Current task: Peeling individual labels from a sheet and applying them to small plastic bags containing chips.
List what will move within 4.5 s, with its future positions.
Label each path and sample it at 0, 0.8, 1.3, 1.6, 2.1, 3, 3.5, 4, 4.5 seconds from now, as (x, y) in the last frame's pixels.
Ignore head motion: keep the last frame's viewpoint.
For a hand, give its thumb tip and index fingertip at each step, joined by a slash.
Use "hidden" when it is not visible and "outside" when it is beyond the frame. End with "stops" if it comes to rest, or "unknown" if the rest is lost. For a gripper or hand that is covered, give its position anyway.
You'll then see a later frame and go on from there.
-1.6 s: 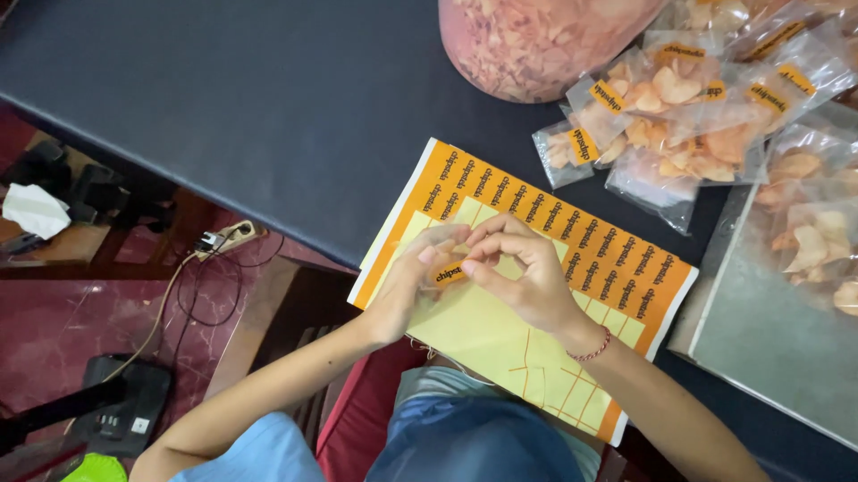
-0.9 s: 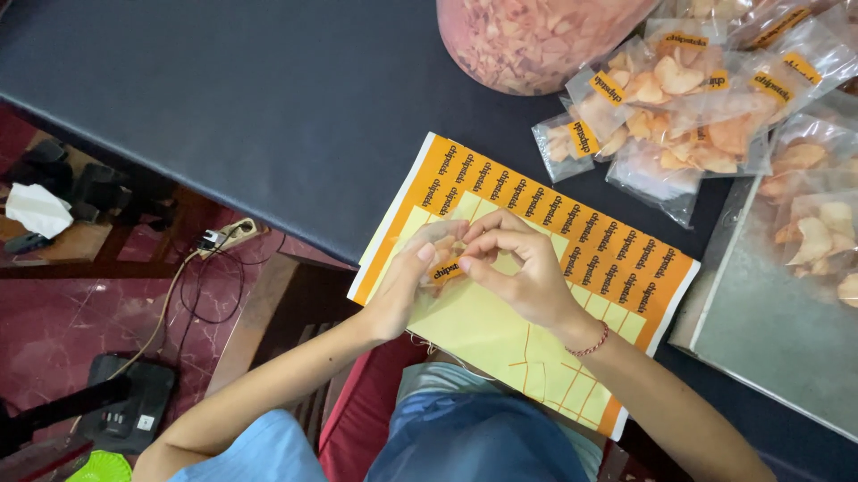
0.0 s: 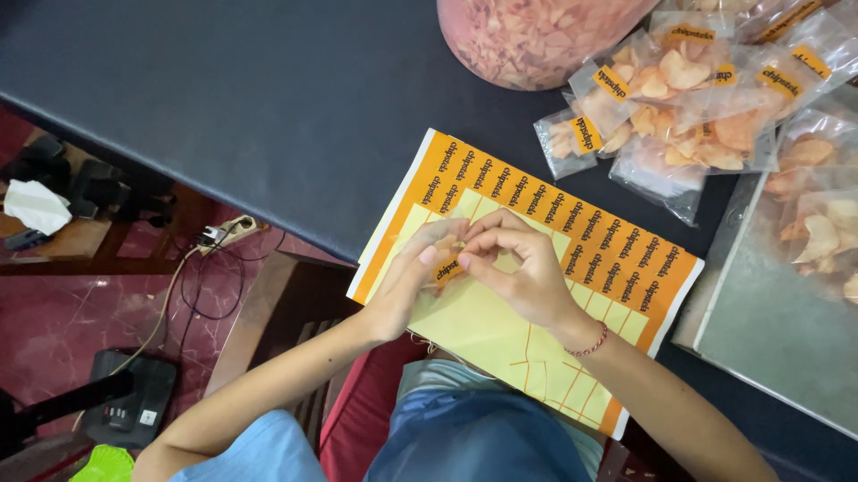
small clear bag of chips: (445, 260) (441, 252) (437, 250) (434, 249) (428, 249) (442, 241) (442, 233) (565, 198) (777, 17)
left hand: (434, 247)/(463, 219) (450, 265)/(467, 215) (449, 265)/(467, 216) (439, 260)/(459, 207) (447, 265)/(448, 231) (453, 267)/(462, 232) (461, 274)/(452, 224) (626, 216)/(635, 200) (814, 121)/outside
right hand: (458, 263)/(460, 258) (458, 263)/(459, 257) (450, 261)/(458, 251) (451, 259)/(462, 248) (468, 269)/(477, 267) (490, 254)/(492, 265) (495, 267)/(492, 266) (696, 246)/(767, 247) (707, 226)/(822, 142)

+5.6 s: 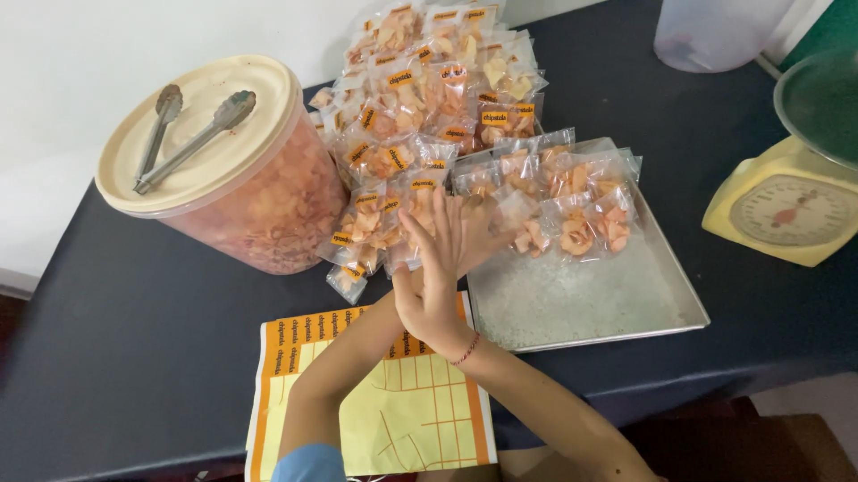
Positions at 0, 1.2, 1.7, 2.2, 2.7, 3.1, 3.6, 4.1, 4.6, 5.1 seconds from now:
small clear bag of chips: (519, 222) (410, 227) (383, 239) (359, 270) (304, 392) (249, 403) (257, 406) (262, 408) (263, 407) (310, 423)
left hand: (472, 217)/(465, 179) (388, 226)/(376, 202) (367, 264)/(341, 213) (330, 281)/(307, 247) (272, 387)/(286, 375) (207, 410)/(224, 400) (215, 408)/(231, 408) (220, 405)/(234, 404) (220, 403)/(234, 402) (254, 410)/(269, 402)
right hand: (405, 263)/(399, 210) (408, 244)/(414, 201) (396, 247)/(411, 202) (360, 276)/(371, 224) (317, 360)/(308, 338) (337, 326)/(321, 333) (352, 348)/(350, 348) (372, 335)/(359, 337) (367, 342)/(363, 349) (366, 371)/(357, 349)

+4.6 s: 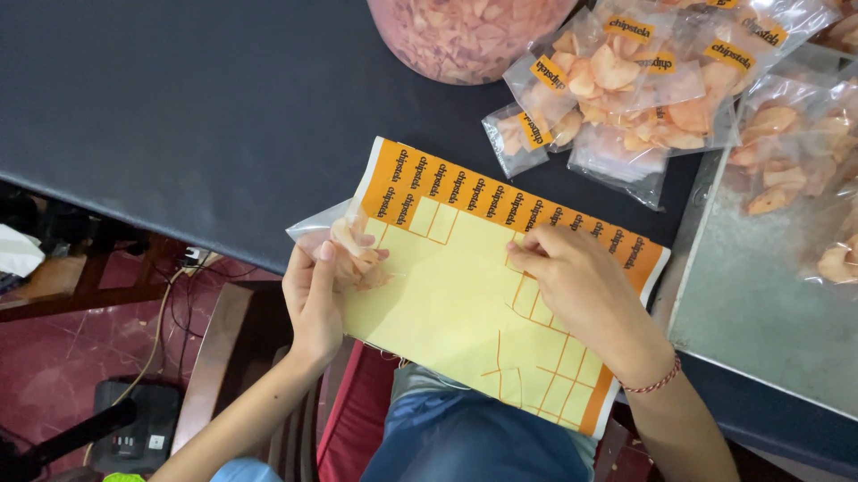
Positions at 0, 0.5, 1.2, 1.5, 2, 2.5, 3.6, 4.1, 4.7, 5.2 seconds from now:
small clear bag of chips: (343, 245) (409, 301) (433, 312) stops
left hand: (322, 244)/(337, 248) (395, 304)/(413, 298) (419, 314)/(431, 320) (420, 312)/(431, 318) (419, 310)/(425, 321) (416, 306)/(420, 321) (420, 309)/(432, 310) stops
right hand: (533, 259)/(516, 260) (517, 294)/(514, 259) (526, 293)/(527, 276) (524, 297)/(514, 279) (523, 300)/(511, 267) (526, 297)/(500, 264) (525, 291)/(534, 261) (525, 283)/(533, 267) (520, 279)/(536, 273) (523, 277)/(538, 280)

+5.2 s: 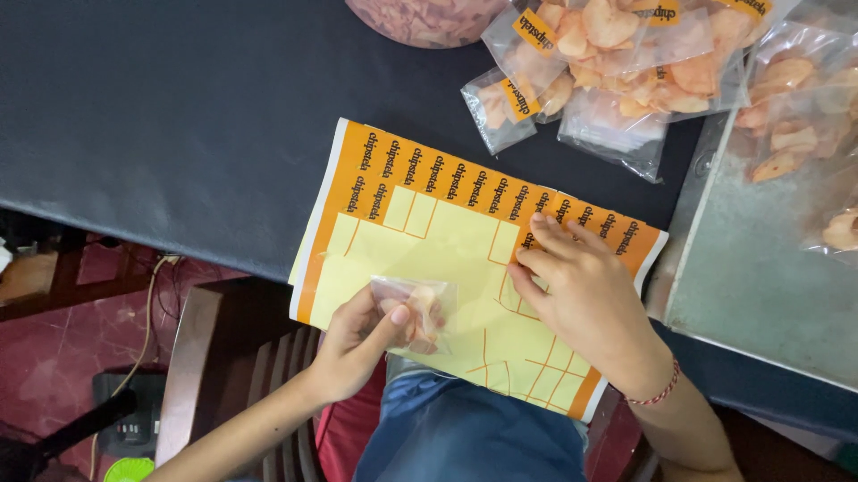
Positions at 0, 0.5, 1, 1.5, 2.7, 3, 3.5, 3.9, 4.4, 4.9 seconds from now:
small clear bag of chips: (414, 315) (476, 235) (461, 215) (467, 221) (469, 224) (473, 230) (482, 237) (489, 246) (481, 241) (486, 252)
orange chipstela label: (527, 246) hidden hidden hidden (543, 232) (535, 212) (538, 192) (531, 180) (545, 174) (535, 172)
left hand: (401, 312)/(418, 308) (460, 233)/(475, 227) (448, 205)/(471, 199) (451, 210)/(472, 204) (454, 209)/(474, 207) (459, 213)/(479, 202) (459, 233)/(487, 196) (458, 240)/(488, 214) (451, 234)/(484, 197) (454, 250)/(485, 207)
right hand: (512, 266)/(528, 267) (511, 260)/(516, 259) (509, 267)/(517, 241) (510, 263)/(513, 256) (551, 230)/(548, 229) (565, 225)/(562, 221) (537, 248)/(561, 215) (512, 276)/(539, 205) (509, 273)/(551, 202) (509, 269)/(543, 201)

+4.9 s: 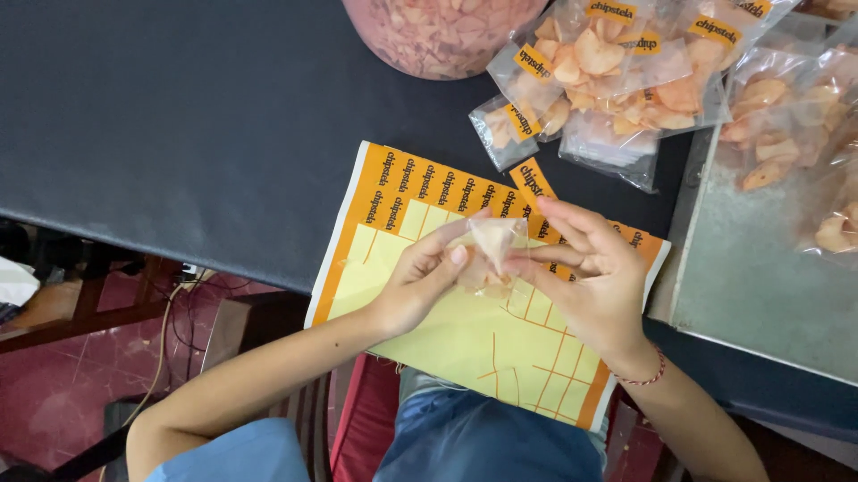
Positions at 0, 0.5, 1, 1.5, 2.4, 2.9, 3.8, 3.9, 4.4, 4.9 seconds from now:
small clear bag of chips: (492, 254) (499, 255) (504, 258) (486, 254) (486, 243) (489, 247) (486, 240) (487, 238) (479, 240) (480, 242)
orange chipstela label: (532, 182) (544, 172) (557, 162) (511, 248) (486, 260) stops
left hand: (463, 253)/(489, 216) (471, 259)/(495, 217) (475, 266)/(502, 224) (477, 250)/(497, 215) (460, 241)/(483, 209) (461, 246)/(484, 214) (462, 238)/(485, 208) (462, 243)/(487, 212) (488, 268)/(489, 215) (476, 262)/(480, 206)
right hand: (513, 269)/(541, 207) (510, 277)/(555, 192) (528, 263)/(576, 176) (529, 272)/(530, 258) (507, 270)/(488, 258) (508, 279)/(488, 275) (502, 269)/(487, 268) (504, 268)/(486, 267) (502, 267)/(486, 265) (496, 267)/(531, 229)

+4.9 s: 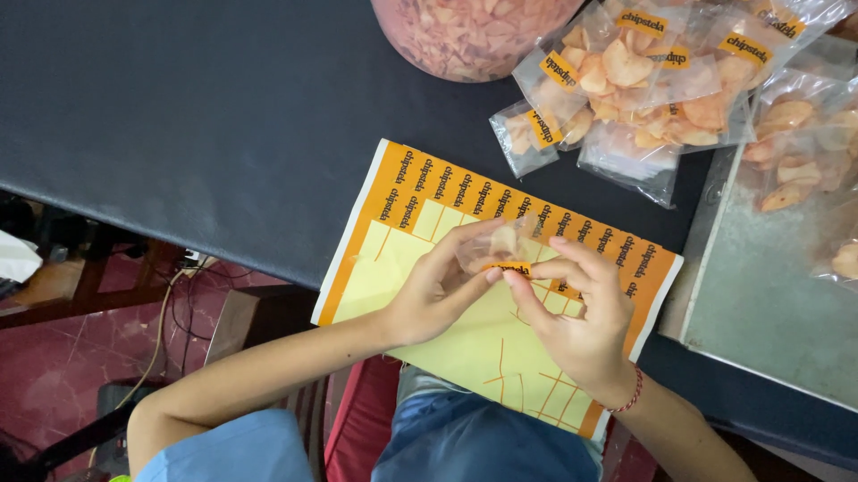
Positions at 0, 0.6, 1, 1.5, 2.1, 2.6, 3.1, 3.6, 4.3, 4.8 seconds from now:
small clear bag of chips: (500, 249) (497, 240) (501, 255) (498, 266) (495, 259) (489, 267) (483, 265) (484, 265) (513, 282) (579, 307)
orange chipstela label: (508, 269) (500, 257) (501, 274) (501, 274) (501, 275) (491, 287) (483, 284) (481, 285) (510, 301) (567, 325)
left hand: (494, 268)/(501, 213) (481, 255)/(491, 202) (496, 268)/(510, 220) (507, 288)/(515, 239) (493, 271)/(497, 228) (508, 300)/(506, 232) (503, 289)/(501, 239) (499, 288)/(497, 249) (522, 302)/(530, 280) (557, 319)/(563, 330)
right hand: (514, 275)/(555, 239) (531, 272)/(592, 230) (508, 281)/(532, 235) (510, 301)/(523, 281) (522, 282)/(513, 269) (519, 285)/(513, 275) (515, 282)/(509, 276) (512, 283)/(511, 279) (518, 285)/(524, 270) (578, 365)/(586, 315)

